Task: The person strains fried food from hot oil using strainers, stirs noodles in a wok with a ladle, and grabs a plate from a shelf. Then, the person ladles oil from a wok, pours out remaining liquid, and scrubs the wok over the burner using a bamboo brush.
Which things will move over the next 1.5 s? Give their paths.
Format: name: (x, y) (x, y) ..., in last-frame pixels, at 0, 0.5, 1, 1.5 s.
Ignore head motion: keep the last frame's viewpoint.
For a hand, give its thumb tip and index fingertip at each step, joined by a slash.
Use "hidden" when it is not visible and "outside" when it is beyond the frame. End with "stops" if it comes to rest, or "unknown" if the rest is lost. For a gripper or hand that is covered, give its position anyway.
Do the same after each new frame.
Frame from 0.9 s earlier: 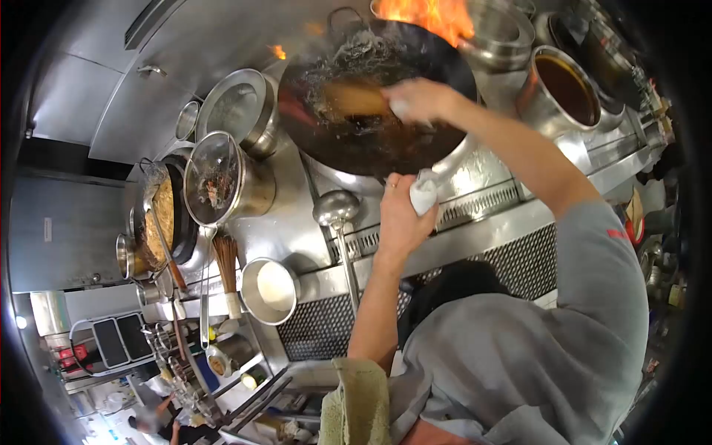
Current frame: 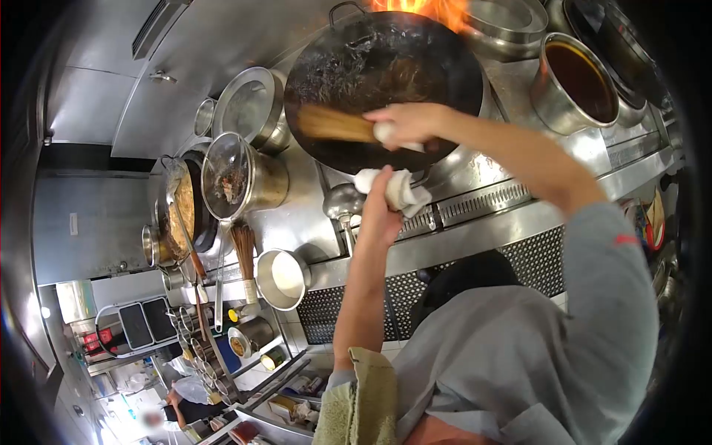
bamboo wok brush: (350, 127) (343, 111) (351, 132) (387, 93)
right hand: (397, 142)/(370, 114) (399, 139)/(366, 112) (417, 142)/(382, 116) (446, 108)/(415, 84)

